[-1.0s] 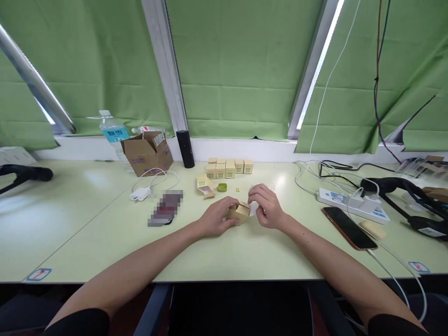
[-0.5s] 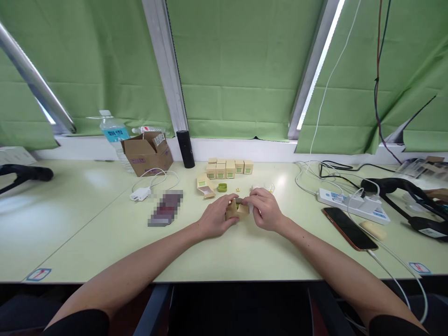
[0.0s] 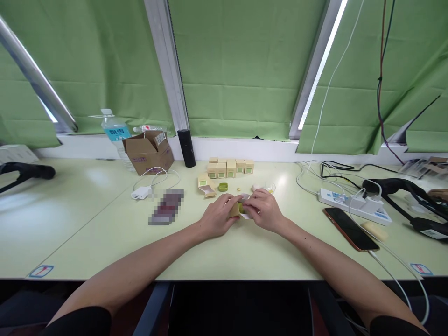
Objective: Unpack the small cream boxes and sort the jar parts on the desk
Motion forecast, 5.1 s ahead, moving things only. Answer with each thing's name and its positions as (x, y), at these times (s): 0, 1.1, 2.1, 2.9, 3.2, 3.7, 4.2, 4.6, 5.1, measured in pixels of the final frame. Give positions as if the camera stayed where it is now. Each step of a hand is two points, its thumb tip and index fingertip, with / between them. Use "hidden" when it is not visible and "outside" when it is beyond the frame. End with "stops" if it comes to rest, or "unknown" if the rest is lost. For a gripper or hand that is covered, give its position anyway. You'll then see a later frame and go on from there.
small cream box: (238, 207) (239, 206) (231, 198) (229, 195) (233, 199) (229, 195) stops
green jar shell: (241, 208) hidden (256, 190) (253, 211) (251, 216) (257, 207) (260, 203) (262, 200) (265, 196)
small clear packet: hidden hidden hidden hidden hidden hidden (270, 181) (278, 187) (280, 187)
left hand: (236, 218)/(243, 197) (238, 213)/(238, 200) (229, 210)/(229, 193) (225, 203)/(230, 186) (231, 209)/(237, 192) (229, 205)/(230, 189) (228, 203)/(226, 188) stops
right hand: (247, 204)/(243, 209) (249, 204)/(247, 206) (261, 183)/(262, 187) (243, 203)/(238, 202) (240, 216)/(241, 209) (245, 205)/(237, 203) (278, 182)/(274, 187) (287, 192)/(282, 194) (257, 186)/(259, 195)

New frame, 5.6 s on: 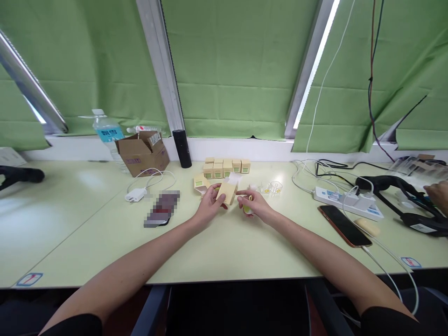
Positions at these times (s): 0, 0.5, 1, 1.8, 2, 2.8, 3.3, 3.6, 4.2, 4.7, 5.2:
small cream box: (227, 192) (235, 192) (235, 188) (234, 195) (235, 193) (235, 195) (182, 171) (184, 185) (193, 194) (189, 187) (189, 187)
green jar shell: (248, 205) (247, 205) (247, 207) (247, 207) (248, 207) (251, 204) (249, 205) (249, 205) (249, 205) (241, 201) (231, 200)
left hand: (227, 193)/(223, 186) (230, 197)/(229, 189) (232, 197)/(226, 190) (235, 209)/(228, 194) (234, 209)/(231, 194) (237, 212)/(233, 200) (182, 173)/(178, 168) (179, 184)/(175, 173) (194, 176)/(190, 171) (240, 211)/(242, 193) (238, 203)/(237, 195)
right hand: (235, 197)/(235, 196) (237, 195)/(239, 196) (236, 197)/(237, 196) (235, 202)/(235, 197) (236, 201)/(236, 197) (235, 202)/(238, 198) (237, 198)/(239, 198) (237, 199)/(239, 198) (239, 194)/(240, 197) (240, 209)/(242, 190) (236, 203)/(239, 194)

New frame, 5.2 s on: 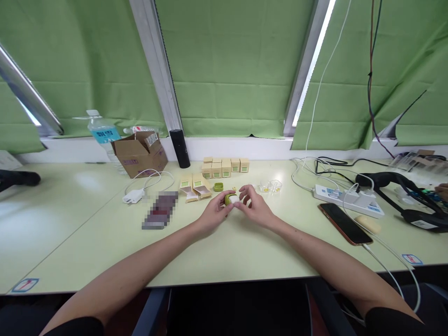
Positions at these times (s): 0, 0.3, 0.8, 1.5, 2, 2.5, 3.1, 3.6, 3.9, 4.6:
white jar insert: (235, 200) (235, 207) (233, 208) (235, 202) (243, 183) (247, 177) (248, 180) stops
left hand: (237, 204)/(236, 195) (237, 206)/(240, 204) (235, 208)/(241, 207) (238, 208)/(238, 200) (233, 203)/(229, 194) (231, 202)/(228, 193) (232, 203)/(229, 193) (232, 202)/(230, 191) (232, 204)/(230, 187) (230, 203)/(232, 209)
right hand: (235, 203)/(238, 194) (237, 211)/(229, 202) (237, 211)/(227, 203) (237, 206)/(231, 200) (244, 187)/(243, 181) (248, 180)/(245, 178) (252, 181)/(247, 179) (248, 180)/(242, 173) (232, 208)/(227, 191) (233, 208)/(229, 196)

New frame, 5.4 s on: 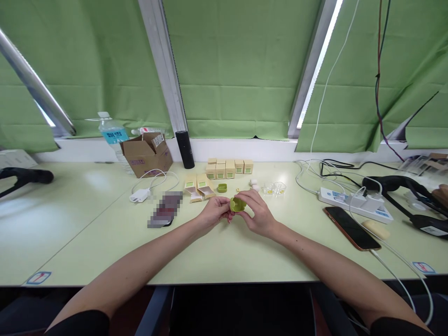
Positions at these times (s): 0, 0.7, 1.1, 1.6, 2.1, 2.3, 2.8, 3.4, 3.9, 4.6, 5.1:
green jar shell: (237, 204) (240, 201) (239, 203) (239, 203) (239, 201) (239, 203) (234, 200) (234, 208) (220, 191) hidden hidden
left hand: (237, 204)/(234, 210) (237, 202)/(236, 206) (236, 201)/(236, 208) (235, 200)/(235, 205) (234, 200)/(236, 205) (234, 203)/(241, 202) (236, 210)/(235, 196) (239, 217)/(239, 204) (225, 197)/(224, 192) (235, 182)/(232, 186) (240, 186)/(235, 191)
right hand: (238, 209)/(233, 197) (239, 206)/(236, 194) (238, 208)/(235, 195) (237, 208)/(235, 195) (238, 207)/(235, 194) (237, 207)/(235, 195) (243, 203)/(235, 201) (240, 206)/(237, 210) (249, 187)/(246, 190) (240, 189)/(238, 191) (242, 190)/(243, 191)

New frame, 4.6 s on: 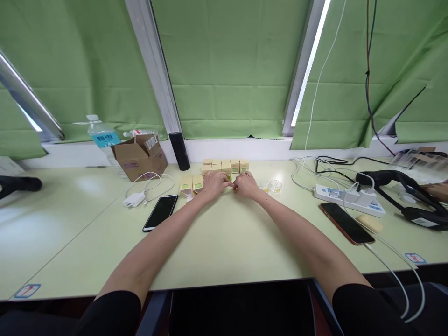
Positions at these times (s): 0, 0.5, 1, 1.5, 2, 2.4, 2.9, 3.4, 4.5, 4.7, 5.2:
small cream box: (244, 166) (244, 166) (244, 166) (244, 166) (244, 166) (244, 166) (244, 166) (243, 165) (235, 208) (237, 207) (237, 212)
left hand: (232, 182)/(228, 187) (236, 186)/(232, 191) (228, 193)/(230, 190) (227, 191)/(229, 182) (219, 191)/(225, 179) (233, 222)/(240, 221) (235, 220)/(239, 221) (227, 202)/(231, 194) (235, 218)/(233, 201) (237, 217)/(232, 205) (232, 214)/(234, 206)
right hand: (237, 189)/(235, 191) (239, 190)/(240, 191) (244, 188)/(241, 189) (247, 199)/(244, 202) (247, 197)/(244, 198) (252, 167)/(249, 160) (247, 169)/(244, 161) (252, 171)/(247, 161) (247, 208)/(247, 198) (253, 205)/(246, 194) (255, 202)/(242, 201)

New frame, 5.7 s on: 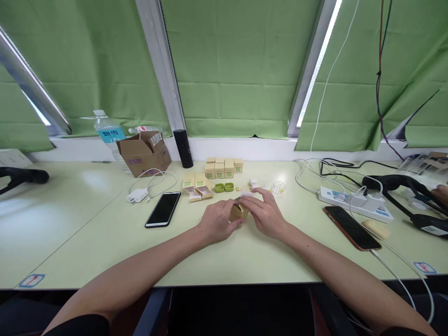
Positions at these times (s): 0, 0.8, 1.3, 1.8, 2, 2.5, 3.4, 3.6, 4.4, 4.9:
small cream box: (239, 212) (243, 204) (243, 203) (244, 209) (244, 211) (239, 204) (228, 190) (230, 190) (239, 184) (237, 186)
green jar with white insert: hidden (240, 206) (240, 207) (243, 209) (243, 207) (244, 204) (248, 212) stops
left hand: (242, 220)/(237, 207) (239, 214)/(240, 193) (241, 215)/(243, 196) (242, 216)/(247, 199) (242, 216)/(249, 201) (238, 212)/(244, 196) (221, 185)/(224, 181) (222, 185)/(229, 183) (237, 201)/(233, 179) (237, 203)/(233, 182)
right hand: (253, 207)/(237, 201) (252, 203)/(248, 195) (257, 204)/(244, 205) (249, 206)/(246, 207) (247, 209)/(247, 213) (250, 201)/(252, 205) (251, 204)/(250, 203) (248, 194)/(244, 199) (243, 185)/(245, 183) (240, 190)/(239, 188)

